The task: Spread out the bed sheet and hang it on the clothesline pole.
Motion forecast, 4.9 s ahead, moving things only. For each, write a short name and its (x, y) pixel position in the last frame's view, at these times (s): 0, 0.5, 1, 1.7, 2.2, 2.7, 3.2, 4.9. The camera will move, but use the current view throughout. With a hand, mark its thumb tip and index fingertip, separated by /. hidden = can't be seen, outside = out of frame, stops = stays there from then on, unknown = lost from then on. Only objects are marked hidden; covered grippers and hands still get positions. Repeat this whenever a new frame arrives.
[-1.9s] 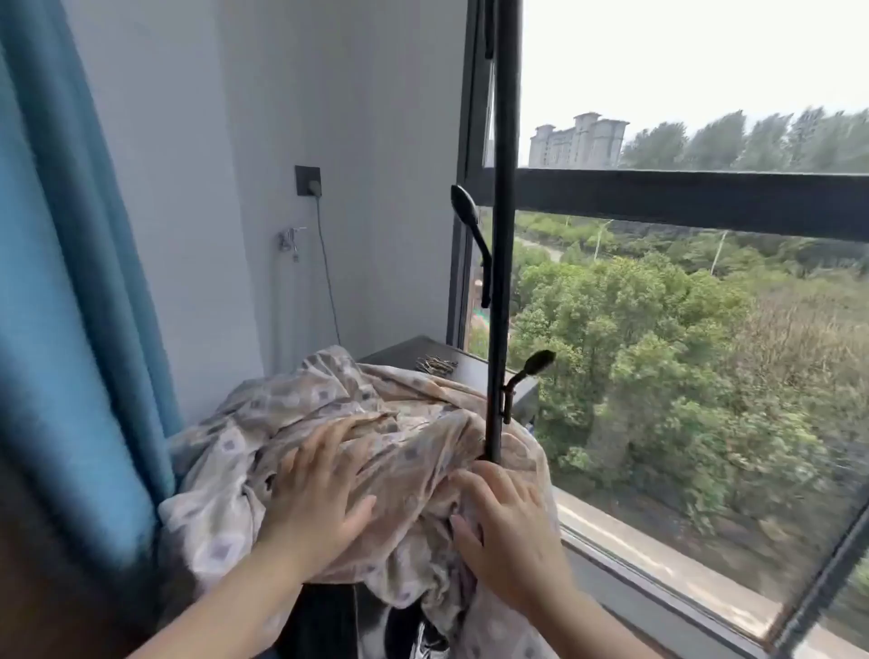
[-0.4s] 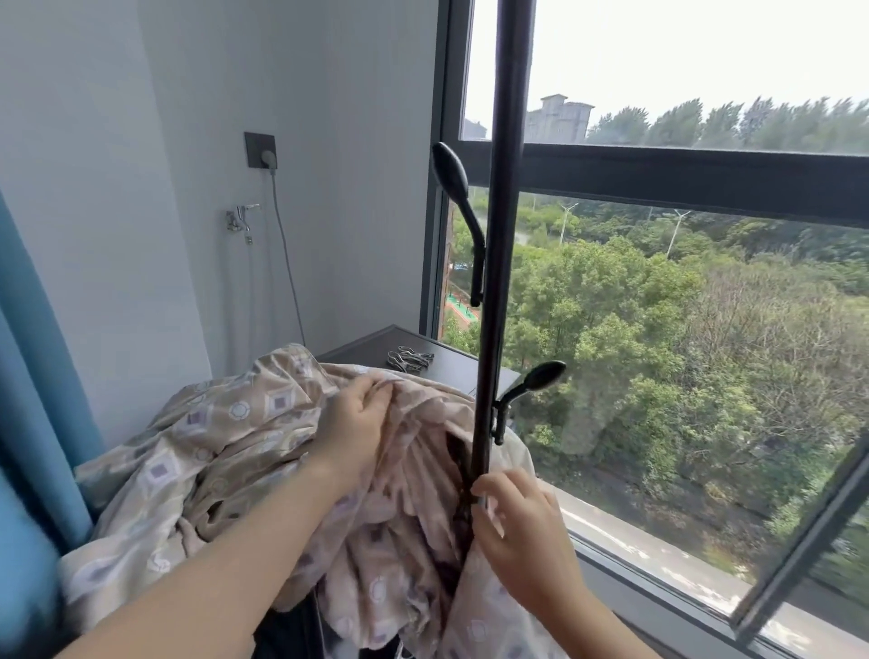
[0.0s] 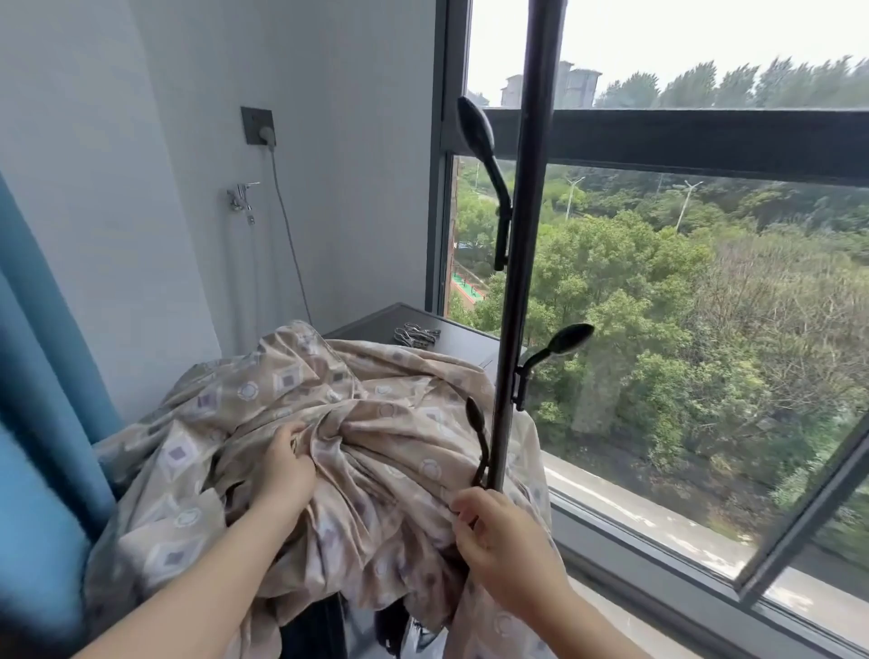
beige patterned bed sheet: (333, 476) (324, 467) (320, 446) (300, 428) (209, 311) (496, 585) outside hidden
left hand: (297, 452)/(303, 424) (325, 456)/(288, 389) (322, 454)/(286, 384) (242, 349)/(245, 343) (107, 94)/(39, 107) (586, 443)/(535, 387) outside unknown
right hand: (455, 524)/(440, 505) (387, 489)/(384, 424) (365, 478)/(404, 408) (335, 407)/(336, 375) (342, 303)/(332, 231) (654, 515)/(627, 454) outside unknown

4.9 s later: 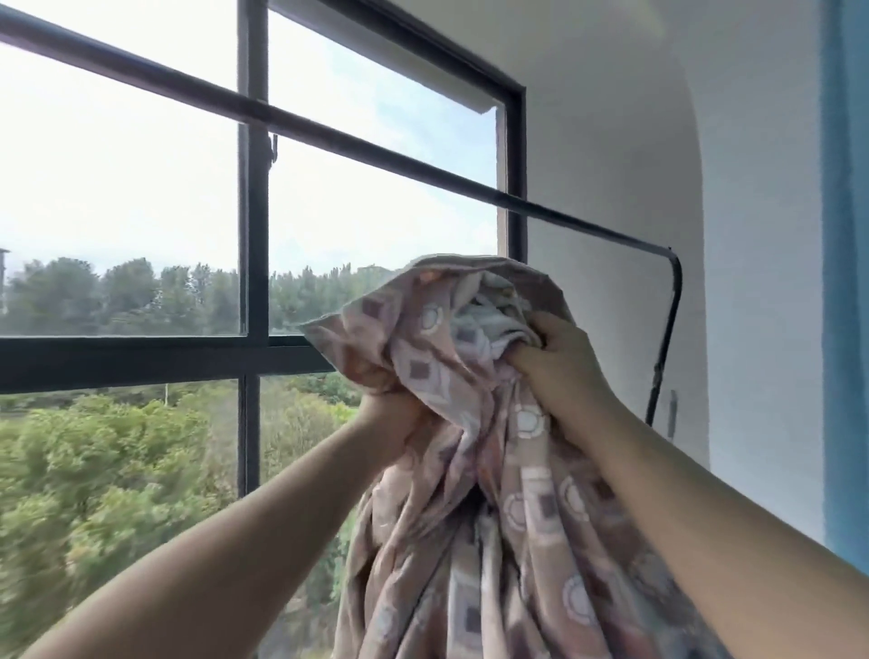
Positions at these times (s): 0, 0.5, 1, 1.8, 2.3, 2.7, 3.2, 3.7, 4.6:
beige patterned bed sheet: (482, 469) (395, 439) (367, 451) (412, 479) (397, 456) (407, 395) (413, 400) (427, 373) (419, 398)
right hand: (491, 345)/(493, 347) (408, 382)/(416, 365) (401, 349)/(410, 326) (466, 378)/(461, 355) (430, 369)/(427, 345) (452, 292)/(443, 266) (473, 331)/(446, 321) (519, 238)/(519, 255) (443, 279)/(453, 256)

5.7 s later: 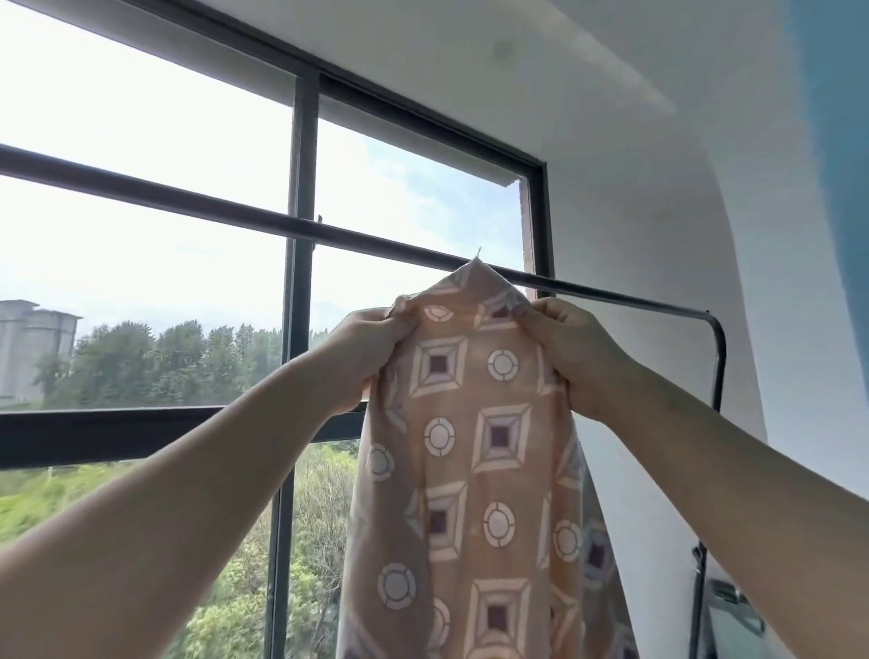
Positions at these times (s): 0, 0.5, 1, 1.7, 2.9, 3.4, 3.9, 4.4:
beige patterned bed sheet: (475, 476) (439, 488) (393, 498) (403, 567) (378, 536) (415, 514) (423, 561) (387, 552)
left hand: (428, 307)/(430, 332) (428, 322)/(429, 331) (377, 293)/(382, 309) (305, 387)/(317, 397) (387, 361)/(408, 375) (319, 370)/(328, 371) (425, 443)/(417, 441) (383, 382)/(383, 387)
right hand: (503, 295)/(507, 316) (438, 422)/(449, 410) (432, 587)/(432, 594) (456, 393)/(475, 423) (412, 508)/(421, 490) (524, 341)/(529, 353) (422, 394)/(448, 413) (433, 472)/(447, 464)

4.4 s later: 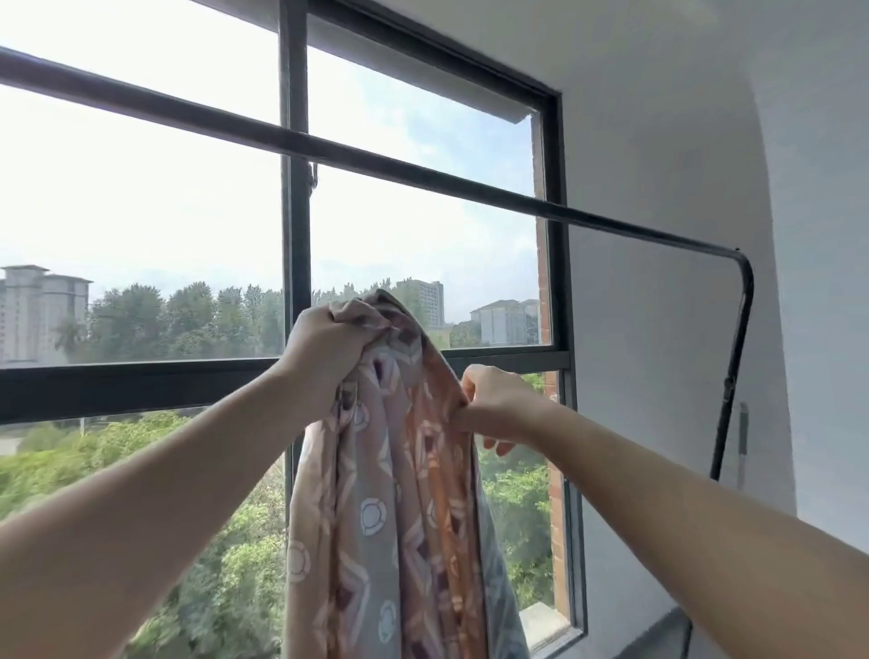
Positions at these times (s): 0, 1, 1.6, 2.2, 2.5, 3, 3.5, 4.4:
beige patterned bed sheet: (394, 496) (399, 474) (401, 470) (375, 467) (383, 442) (396, 398) (350, 364) (342, 413)
left hand: (385, 320)/(385, 325) (284, 345)/(284, 344) (397, 328)/(389, 325) (363, 283)/(353, 283) (291, 267)/(279, 273) (265, 273)/(267, 266) (240, 245)/(210, 145) (330, 236)/(315, 214)
right hand: (441, 416)/(457, 408) (514, 318)/(537, 337) (413, 356)/(429, 359) (483, 501)/(475, 512) (537, 301)/(541, 326) (486, 223)/(512, 244) (434, 171)/(478, 197) (449, 387)/(453, 391)

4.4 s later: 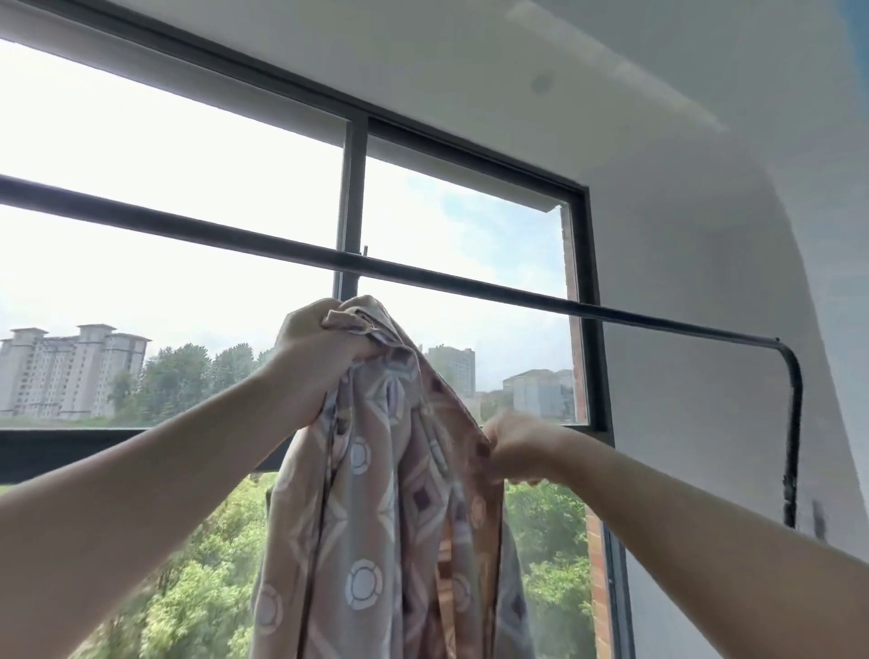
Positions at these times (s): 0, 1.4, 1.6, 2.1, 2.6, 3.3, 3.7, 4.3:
beige patterned bed sheet: (387, 503) (421, 551) (406, 551) (402, 553) (439, 602) (399, 596) (419, 577) (431, 619)
left hand: (387, 343)/(375, 322) (431, 458)/(413, 424) (414, 425)/(399, 403) (360, 400)/(340, 373) (375, 451)/(365, 421) (384, 436)/(389, 427) (327, 433)/(331, 412) (434, 528)/(465, 487)
right hand: (486, 480)/(490, 485) (414, 390)/(437, 406) (427, 433)/(441, 422) (525, 448)/(532, 469) (504, 391)/(531, 416) (509, 570)/(508, 579) (537, 395)/(553, 433) (423, 421)/(438, 436)

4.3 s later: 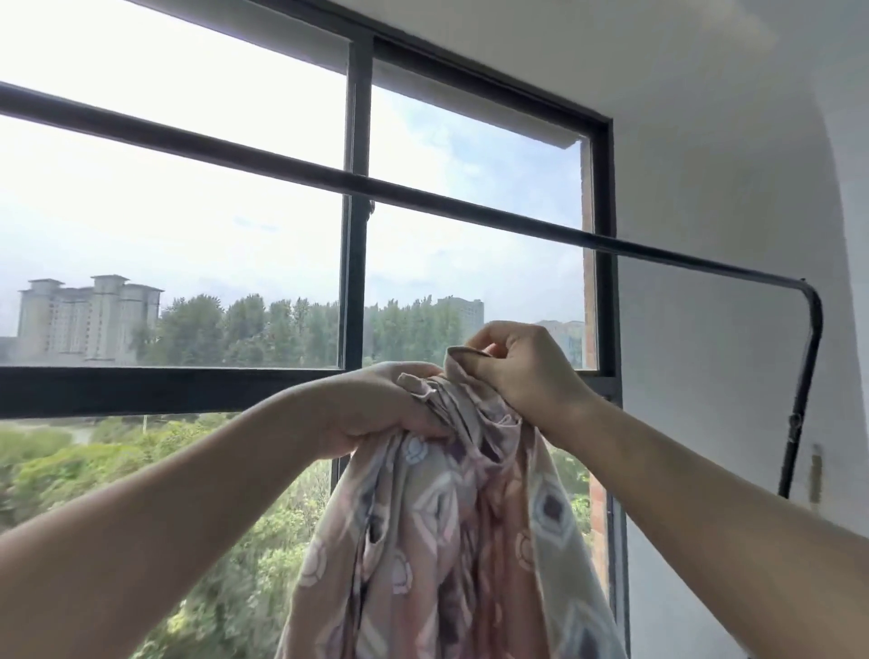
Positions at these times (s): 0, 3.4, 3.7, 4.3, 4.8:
beige patterned bed sheet: (448, 523) (421, 305) (418, 314) (418, 335) (433, 351)
left hand: (451, 444)/(481, 409) (418, 165)/(369, 200) (413, 160)/(347, 205) (403, 146)/(357, 109) (432, 165)/(397, 179)
right hand: (439, 347)/(455, 361) (399, 178)/(407, 193) (446, 173)/(456, 207) (467, 157)/(468, 183) (478, 181)/(465, 198)

